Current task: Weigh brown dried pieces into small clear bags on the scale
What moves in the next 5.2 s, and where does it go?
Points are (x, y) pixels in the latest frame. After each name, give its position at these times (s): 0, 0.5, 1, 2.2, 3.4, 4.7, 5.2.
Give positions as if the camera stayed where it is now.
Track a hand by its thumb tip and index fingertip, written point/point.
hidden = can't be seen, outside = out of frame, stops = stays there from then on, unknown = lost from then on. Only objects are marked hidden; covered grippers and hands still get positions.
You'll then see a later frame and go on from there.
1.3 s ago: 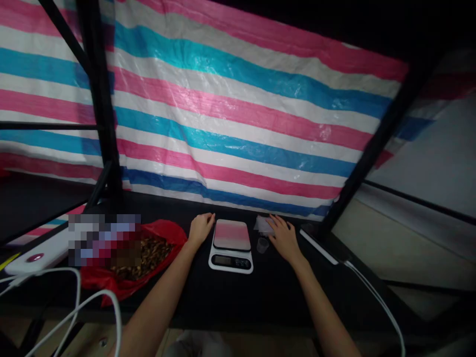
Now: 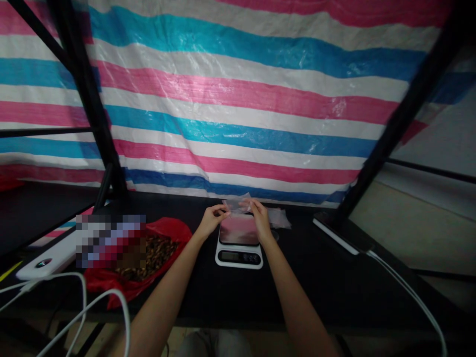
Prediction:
small clear zip bag: (238, 204) (227, 197) (222, 207) (232, 208) (233, 219) (237, 224) (239, 224)
left hand: (230, 213)/(229, 211) (221, 205)/(219, 207) (231, 216)/(232, 218) (227, 215)/(225, 218) (237, 226)/(235, 203) (236, 223)/(236, 212) (238, 232)/(237, 217)
right hand: (251, 201)/(244, 202) (229, 215)/(226, 205) (231, 217)/(229, 211) (240, 212)/(238, 210) (239, 210)/(237, 207) (243, 214)/(242, 216) (248, 214)/(247, 220)

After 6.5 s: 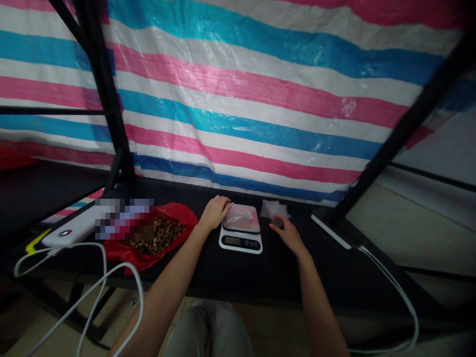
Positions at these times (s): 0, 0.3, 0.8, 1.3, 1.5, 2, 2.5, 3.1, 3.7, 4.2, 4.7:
small clear measuring cup: (277, 223) (281, 214) (195, 235) (176, 233) (176, 234) (173, 233) (174, 232) (177, 229) (182, 218) stops
red plastic bag of brown dried pieces: (153, 235) (153, 235) (153, 235) (150, 236) (151, 235) (157, 227) (159, 224) (155, 229) (154, 234) stops
left hand: (232, 205)/(231, 204) (237, 209)/(236, 207) (148, 288)/(136, 273) (141, 263)/(116, 252) (146, 258)/(127, 245) (160, 250)/(139, 237) (161, 246)/(144, 233) (156, 251)/(135, 239) (174, 282)/(179, 263) (180, 259)/(190, 249) (178, 261)/(191, 254)
right hand: (272, 224)/(273, 217) (273, 214)/(281, 206) (196, 241)/(194, 221) (184, 237)/(178, 226) (179, 239)/(175, 226) (175, 237)/(174, 224) (175, 237)/(173, 224) (175, 234)/(175, 222) (184, 220)/(182, 212) stops

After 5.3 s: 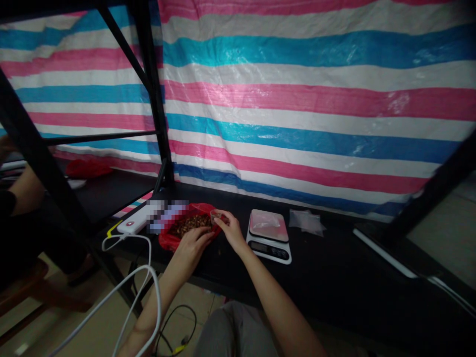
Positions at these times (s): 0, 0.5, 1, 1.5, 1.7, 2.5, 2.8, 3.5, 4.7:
small clear zip bag: (266, 223) (266, 223) (266, 223) (266, 223) (266, 223) (269, 213) stops
small clear measuring cup: (216, 216) (218, 215) (219, 213) (240, 211) (277, 201) (283, 209) (284, 210) (282, 210) (280, 207)
left hand: (208, 244)/(216, 233) (222, 256)/(230, 250) (218, 252)/(227, 251) (224, 226)/(228, 222) (261, 231)/(261, 213) (273, 216)/(271, 202) (275, 219)/(274, 207) (278, 218)/(275, 207) (280, 218)/(277, 207)
right hand: (216, 219)/(215, 212) (217, 218)/(216, 210) (219, 216)/(218, 209) (239, 213)/(240, 203) (275, 204)/(275, 197) (282, 213)/(281, 203) (282, 214)/(281, 203) (281, 214)/(279, 206) (286, 209)/(281, 201)

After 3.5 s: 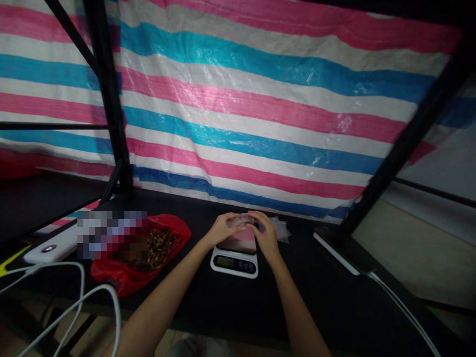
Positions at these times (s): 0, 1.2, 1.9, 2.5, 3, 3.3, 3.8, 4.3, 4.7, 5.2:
small clear zip bag: (237, 223) (236, 224) (237, 231) (230, 234) stops
small clear measuring cup: (250, 220) (247, 218) (270, 212) (205, 229) (169, 245) (164, 242) (164, 244) (163, 245) (163, 246) (169, 236)
left hand: (246, 229)/(244, 216) (247, 229)/(246, 217) (243, 228)/(243, 209) (126, 266)/(130, 253) (129, 250)/(119, 243) (126, 245)/(127, 244) (136, 234)/(139, 234) (140, 231)/(146, 232) (145, 229)/(151, 231) (126, 231)/(120, 221)
right hand: (249, 224)/(247, 215) (253, 220)/(248, 211) (275, 215)/(275, 215) (209, 230)/(205, 221) (174, 253)/(164, 238) (167, 251)/(159, 236) (166, 251)/(160, 236) (166, 253)/(161, 238) (164, 254)/(158, 240) (166, 242)/(167, 226)

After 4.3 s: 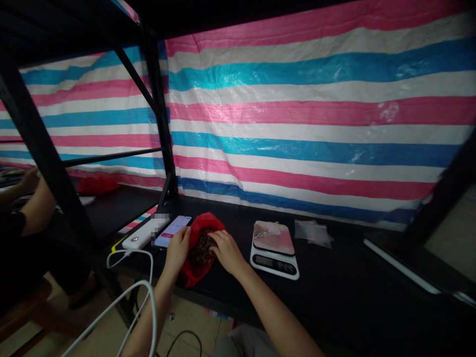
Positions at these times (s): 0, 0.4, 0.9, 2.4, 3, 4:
small clear zip bag: (269, 232) (269, 232) (269, 232) (271, 221) (269, 221) (267, 235)
small clear measuring cup: (209, 241) (209, 242) (214, 233) (283, 214) stops
left hand: (192, 228)/(196, 230) (195, 226)/(199, 229) (186, 226)/(181, 219) (279, 224)/(279, 217) (277, 225)/(277, 217) (215, 233)/(210, 215)
right hand: (212, 248)/(207, 235) (210, 249)/(205, 236) (212, 238)/(212, 224) (288, 217)/(292, 205) (290, 217)/(292, 206) (291, 215)/(285, 205)

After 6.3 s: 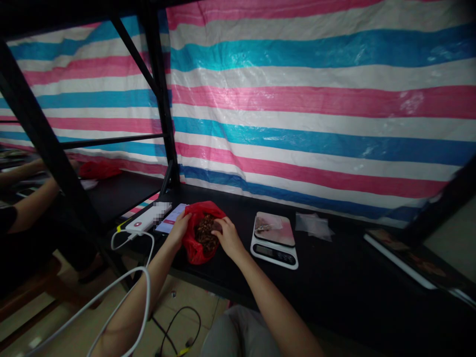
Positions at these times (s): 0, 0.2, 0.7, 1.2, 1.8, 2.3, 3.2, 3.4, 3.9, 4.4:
small clear zip bag: (269, 225) (269, 225) (269, 225) (269, 225) (267, 223) (276, 225) (271, 216) (270, 217) (271, 217) (273, 225)
small clear measuring cup: (216, 227) (215, 227) (215, 228) (216, 216) (278, 205) (294, 209) (283, 212) (282, 212) (287, 209) (304, 212)
left hand: (193, 213)/(196, 209) (195, 214)/(197, 210) (197, 212)/(199, 208) (186, 213)/(188, 209) (267, 230)/(266, 211) (282, 232)/(281, 214) (279, 221)/(279, 214) (279, 223)/(279, 215) (279, 221)/(277, 212) (269, 211)/(271, 203)
right hand: (213, 231)/(212, 221) (212, 231)/(211, 222) (211, 231)/(210, 220) (215, 221)/(216, 211) (278, 210)/(278, 199) (292, 211)/(292, 202) (284, 217)/(289, 204) (287, 216)/(286, 206) (292, 214)/(292, 203) (309, 210)/(307, 209)

